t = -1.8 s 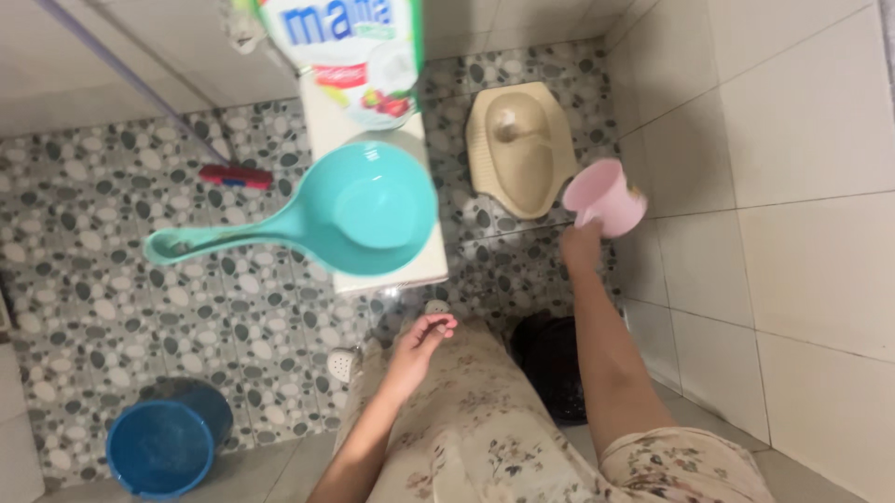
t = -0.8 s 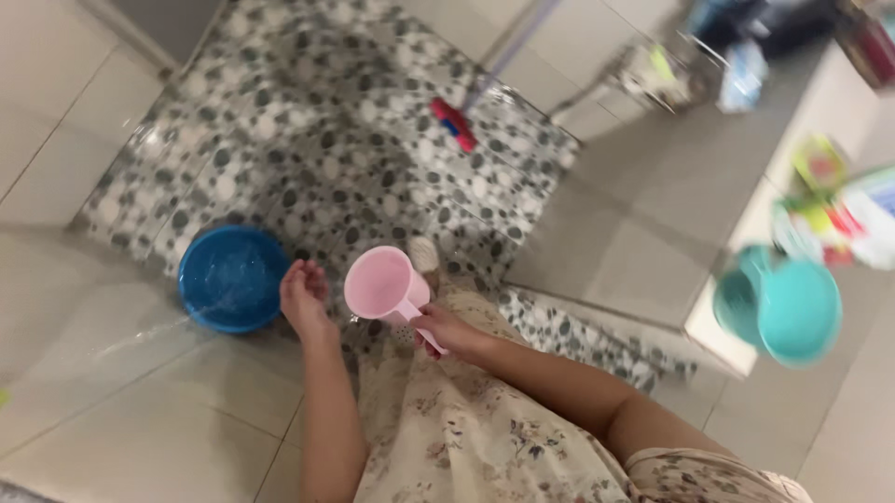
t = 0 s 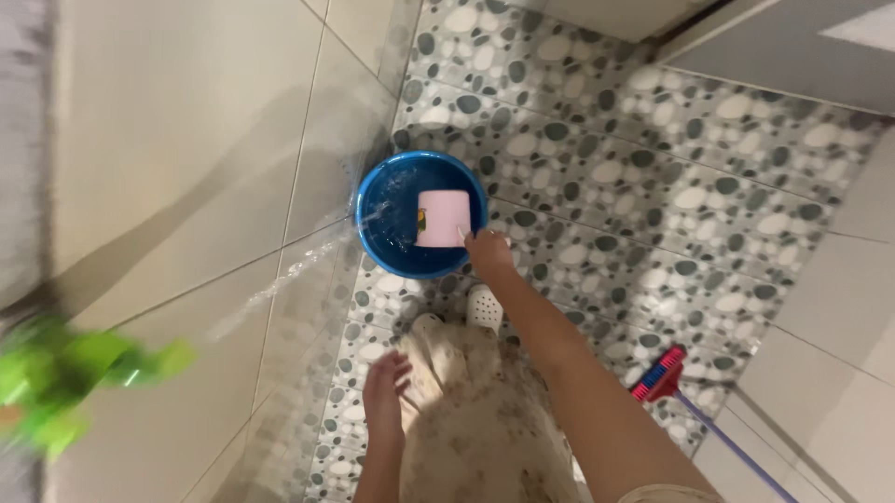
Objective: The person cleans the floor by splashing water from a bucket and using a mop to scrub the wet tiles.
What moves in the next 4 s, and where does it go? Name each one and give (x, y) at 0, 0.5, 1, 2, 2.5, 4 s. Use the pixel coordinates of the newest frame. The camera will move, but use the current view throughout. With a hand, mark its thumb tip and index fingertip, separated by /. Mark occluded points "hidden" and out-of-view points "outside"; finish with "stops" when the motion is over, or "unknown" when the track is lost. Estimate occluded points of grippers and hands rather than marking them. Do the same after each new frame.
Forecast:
pink water dipper: (443, 219) (416, 229) (378, 344) outside outside outside
left hand: (386, 361)/(397, 354) (387, 390)/(397, 383) (350, 377)/(344, 369) outside outside outside
right hand: (482, 259)/(475, 236) (436, 243)/(444, 247) (443, 360)/(449, 362) outside outside outside

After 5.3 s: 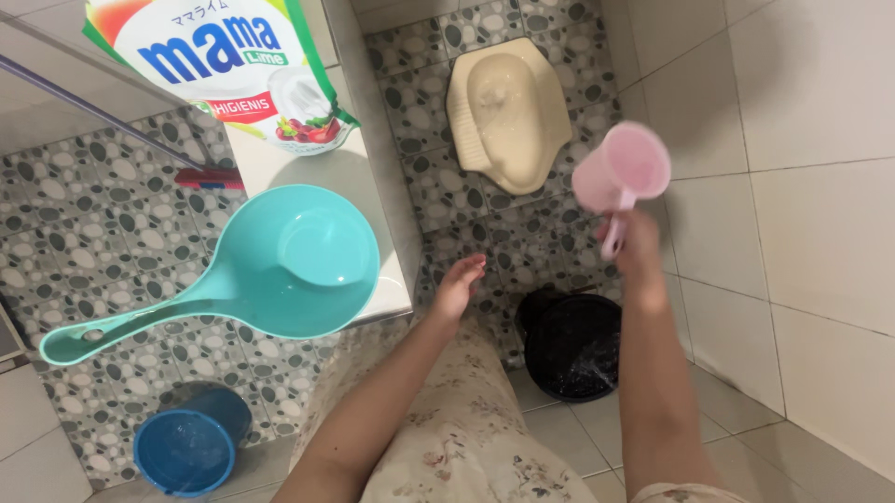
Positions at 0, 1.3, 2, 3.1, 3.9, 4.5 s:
pink water dipper: (621, 170) (583, 348) (546, 291) (499, 258) (553, 288) (588, 231)
left hand: (477, 265)/(483, 259) (447, 312)/(449, 314) (446, 312)/(453, 310) (419, 315)/(424, 317) (553, 281)/(553, 276) (556, 207)/(545, 220)
right hand: (620, 206)/(614, 207) (557, 332)/(551, 337) (540, 327)/(536, 331) (496, 298)/(502, 292) (557, 310)/(545, 298) (588, 263)/(570, 271)

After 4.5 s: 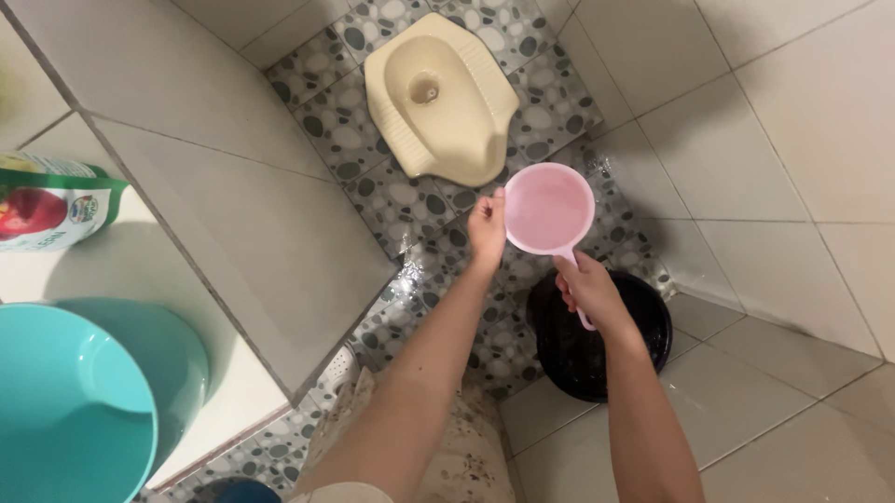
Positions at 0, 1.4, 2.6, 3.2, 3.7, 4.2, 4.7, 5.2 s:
pink water dipper: (548, 211) (503, 427) outside outside outside (57, 377) stops
teal water dipper: (84, 402) (84, 402) outside (30, 385) (83, 349) (108, 344) stops
left hand: (507, 192)/(502, 210) outside outside outside outside outside outside outside
right hand: (560, 251)/(544, 266) outside/(482, 471) outside outside outside outside outside outside

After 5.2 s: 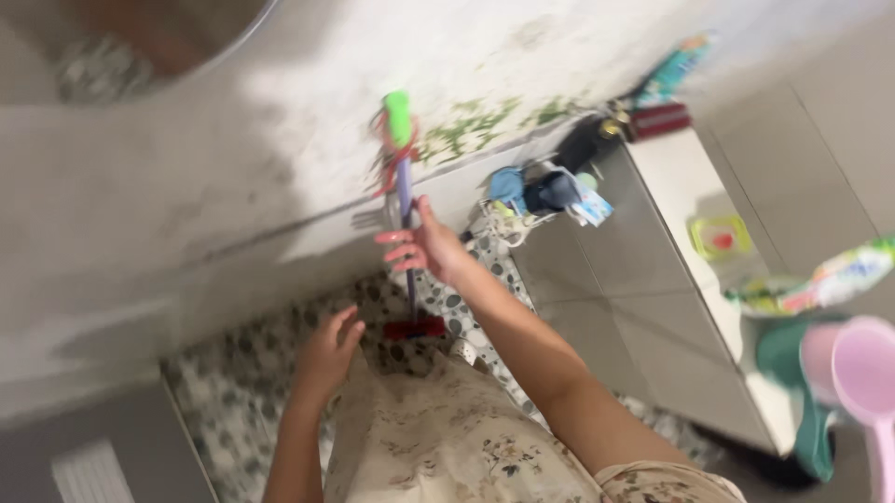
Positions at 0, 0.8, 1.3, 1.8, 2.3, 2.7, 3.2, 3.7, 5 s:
red floor brush with long purple handle: (406, 217) (365, 484) outside (335, 463) (376, 494) outside outside outside (407, 409)
left hand: (363, 323)/(355, 308) (384, 456)/(387, 446) outside outside/(343, 494) outside outside outside outside (404, 446)/(407, 436)
right hand: (428, 202)/(409, 199) outside outside outside outside outside outside outside outside/(369, 493)

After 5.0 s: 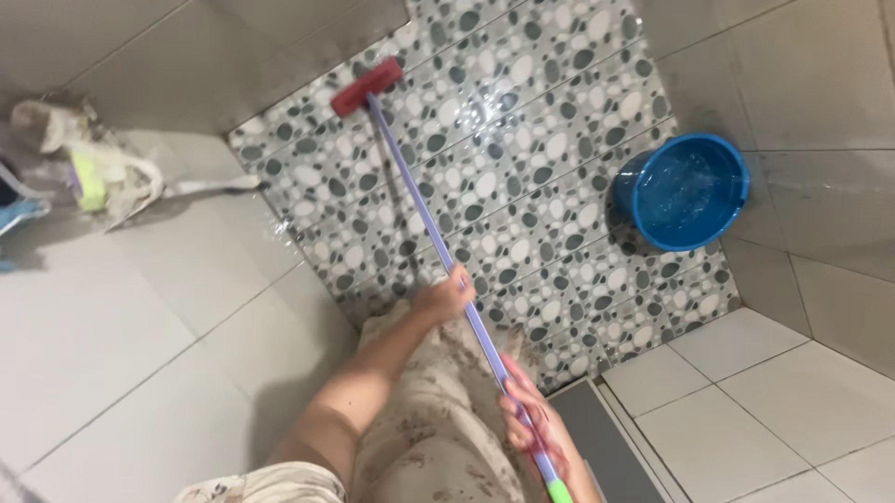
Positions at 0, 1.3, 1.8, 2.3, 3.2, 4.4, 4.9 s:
red floor brush with long purple handle: (447, 265) (479, 293) (561, 240) (626, 304) (668, 101) (699, 120) (601, 40)
left hand: (472, 290)/(464, 283) (501, 341)/(498, 334) (571, 279)/(564, 274) (642, 355)/(630, 344) (675, 136)/(660, 136) (730, 171)/(704, 174) (610, 95)/(597, 99)
right hand: (513, 386)/(502, 360) (533, 448)/(526, 417) (575, 388)/(569, 362) unknown

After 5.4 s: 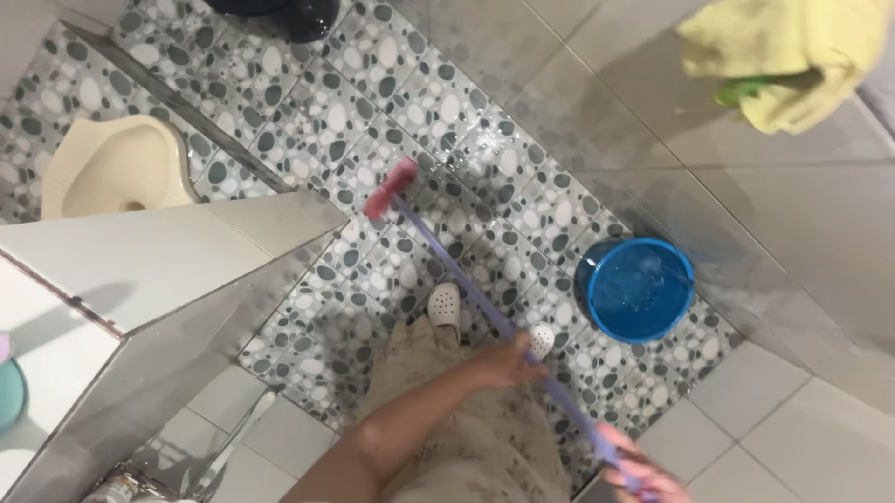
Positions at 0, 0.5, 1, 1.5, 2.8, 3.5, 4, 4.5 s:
red floor brush with long purple handle: (496, 319) (581, 218) (545, 320) (499, 316) (456, 357) (470, 334) (483, 323) (491, 380)
blue plastic bucket: (636, 289) (636, 289) (636, 289) (636, 288) (604, 297) (629, 287) (632, 288) (698, 358)
left hand: (537, 370)/(523, 345) (546, 248)/(538, 226) (523, 321)/(524, 327) (461, 341)/(460, 335) (454, 340)/(460, 340) (451, 326)/(455, 328) (455, 319)/(463, 319) (526, 350)/(530, 354)
right hand: (622, 445)/(594, 418) (801, 306)/(791, 295) (698, 314)/(689, 314) (611, 338)/(609, 331) (573, 291)/(576, 295) (614, 344)/(614, 332) (618, 326)/(614, 319) (603, 430)/(602, 406)

